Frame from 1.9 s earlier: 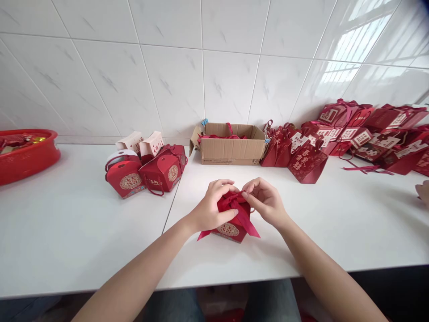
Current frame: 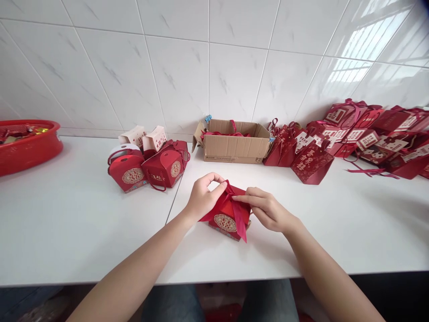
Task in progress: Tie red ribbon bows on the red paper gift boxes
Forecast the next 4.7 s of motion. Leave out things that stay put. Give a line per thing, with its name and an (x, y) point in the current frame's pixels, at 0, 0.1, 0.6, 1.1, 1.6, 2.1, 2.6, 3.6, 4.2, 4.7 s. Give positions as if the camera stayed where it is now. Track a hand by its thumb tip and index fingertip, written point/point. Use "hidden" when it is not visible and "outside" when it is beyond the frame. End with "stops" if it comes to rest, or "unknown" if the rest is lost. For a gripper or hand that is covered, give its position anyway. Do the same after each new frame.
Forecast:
red gift box with ribbon bow: (229, 214) (229, 213) (229, 213) (229, 213) (228, 213) (228, 212) (230, 208) (233, 184) stops
left hand: (227, 182)/(225, 187) (226, 181)/(224, 186) (226, 182)/(224, 188) (225, 181)/(221, 186) (223, 178)/(220, 182) (220, 178)/(219, 182) (222, 175)/(217, 179) (219, 146)/(221, 158) (240, 168)/(236, 170) (238, 169)/(236, 173)
right hand: (252, 204)/(232, 200) (252, 205)/(233, 200) (254, 204)/(234, 198) (255, 203)/(233, 196) (249, 205)/(229, 200) (249, 206)/(230, 208) (252, 187)/(242, 180) (242, 152)/(239, 156) (245, 165)/(244, 168) (244, 164)/(245, 168)

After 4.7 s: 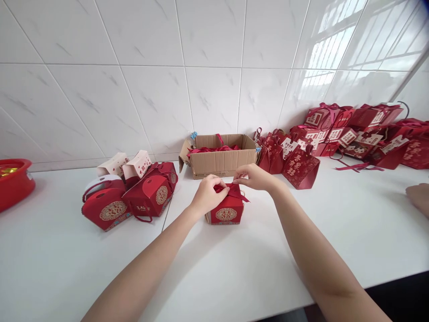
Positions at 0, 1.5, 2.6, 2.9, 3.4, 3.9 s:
red gift box with ribbon bow: (226, 205) (227, 207) (227, 207) (227, 205) (233, 200) (234, 200)
left hand: (228, 188)/(227, 192) (217, 205)/(202, 201) (209, 205)/(197, 207) (207, 196)/(210, 191) (246, 206)/(234, 193) (245, 201)/(242, 211)
right hand: (234, 181)/(236, 186) (220, 181)/(223, 185) (222, 176)/(230, 182) (222, 175)/(229, 181) (223, 174)/(232, 181) (224, 174)/(235, 181)

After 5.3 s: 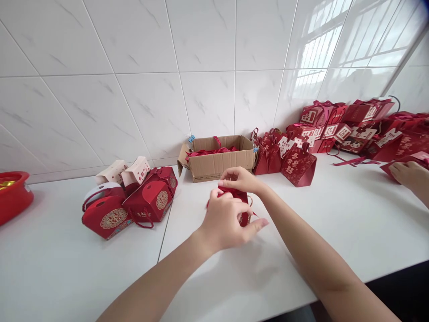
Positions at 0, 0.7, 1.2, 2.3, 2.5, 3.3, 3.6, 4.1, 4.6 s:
red gift box with ribbon bow: (236, 204) (231, 211) (235, 217) stops
left hand: (261, 219)/(250, 225) (222, 192)/(229, 183) (223, 201)/(224, 198) (233, 201)/(234, 204) (230, 204)/(231, 202) (229, 194)/(231, 195) (227, 201)/(230, 199) (235, 192)/(224, 203) (245, 199)/(234, 199)
right hand: (218, 184)/(223, 186) (248, 197)/(237, 187) (248, 194)/(241, 188) (243, 197)/(240, 191) (242, 197)/(240, 192) (242, 198)/(240, 193) (242, 198)/(240, 193) (245, 192)/(242, 190) (244, 193)/(245, 189)

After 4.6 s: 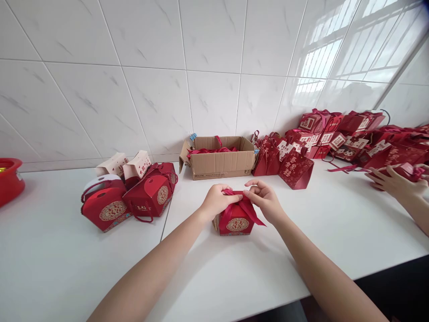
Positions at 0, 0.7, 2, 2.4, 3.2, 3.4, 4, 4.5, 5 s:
red gift box with ribbon bow: (235, 216) (238, 217) (243, 219) (243, 216) (243, 216) (243, 215) (244, 212) (244, 214) (235, 194)
left hand: (246, 196)/(235, 197) (245, 196)/(235, 197) (244, 205)/(243, 207) (229, 183)/(232, 180) (234, 194)/(236, 196) (231, 193)/(232, 193) (226, 189)/(223, 192) (237, 217)/(231, 198) (226, 194)/(224, 176)
right hand: (246, 191)/(247, 188) (247, 189)/(252, 188) (251, 188)/(261, 183) (256, 179)/(255, 182) (256, 197)/(250, 182) (256, 190)/(254, 179) (260, 181)/(258, 178) (252, 185)/(249, 194) (247, 188)/(242, 183)

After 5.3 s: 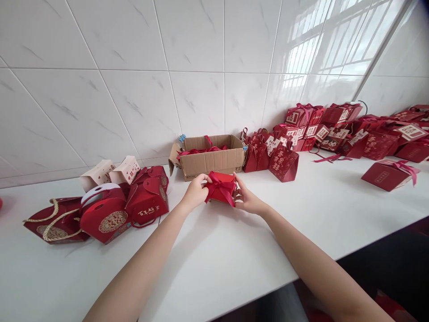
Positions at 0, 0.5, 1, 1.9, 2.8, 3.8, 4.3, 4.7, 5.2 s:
red gift box with ribbon bow: (222, 190) (232, 186) (266, 171) (272, 174) stops
small red gift box with cord handle: (159, 174) (159, 174) (159, 174) (159, 174) (159, 174) (246, 174) (223, 181) stops
dark red gift box with gold lettering: (147, 202) (147, 202) (147, 202) (147, 202) (148, 187) (149, 184) (198, 185) (223, 178) (223, 178)
rounded red gift box with white handle: (106, 215) (106, 215) (106, 215) (106, 215) (106, 215) (106, 215) (106, 215) (106, 215) (141, 193)
left hand: (209, 191)/(212, 182) (210, 197)/(213, 182) (217, 206)/(222, 194) (184, 192)/(165, 176) (168, 192)/(141, 185) (163, 190)/(137, 191) (210, 195)/(187, 179) (194, 195)/(181, 175) (160, 197)/(115, 192)
right hand: (233, 205)/(233, 173) (233, 200)/(238, 171) (260, 179)/(283, 166) (252, 180)/(269, 164) (228, 199)/(232, 180) (240, 183)/(257, 168) (225, 194)/(229, 173) stops

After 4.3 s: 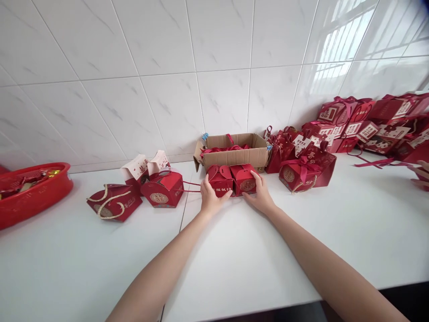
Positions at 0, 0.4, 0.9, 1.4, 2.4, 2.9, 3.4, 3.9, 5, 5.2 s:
small red gift box with cord handle: (244, 179) (244, 178) (246, 178) (266, 174) (268, 174) stops
dark red gift box with gold lettering: (220, 181) (247, 176) stops
rounded red gift box with white handle: (164, 189) (164, 189) (170, 185) (221, 175) stops
dark red gift box with gold rope handles: (115, 202) (115, 202) (115, 202) (115, 202) (115, 202) (107, 205) (182, 172) (197, 179) stops
left hand: (231, 192)/(209, 175) (216, 190)/(204, 170) (184, 190)/(149, 182) (233, 187)/(204, 171) (107, 201)/(36, 217) (138, 201)/(87, 199) (192, 184)/(161, 166) (210, 188)/(191, 169) stops
right hand: (245, 192)/(251, 171) (246, 191)/(252, 170) (247, 193)/(254, 170) (264, 180)/(273, 169) (266, 185)/(284, 168) (265, 185)/(283, 168) (264, 177)/(280, 165) (266, 174)/(283, 165) (270, 179)/(268, 165) (271, 182)/(270, 167)

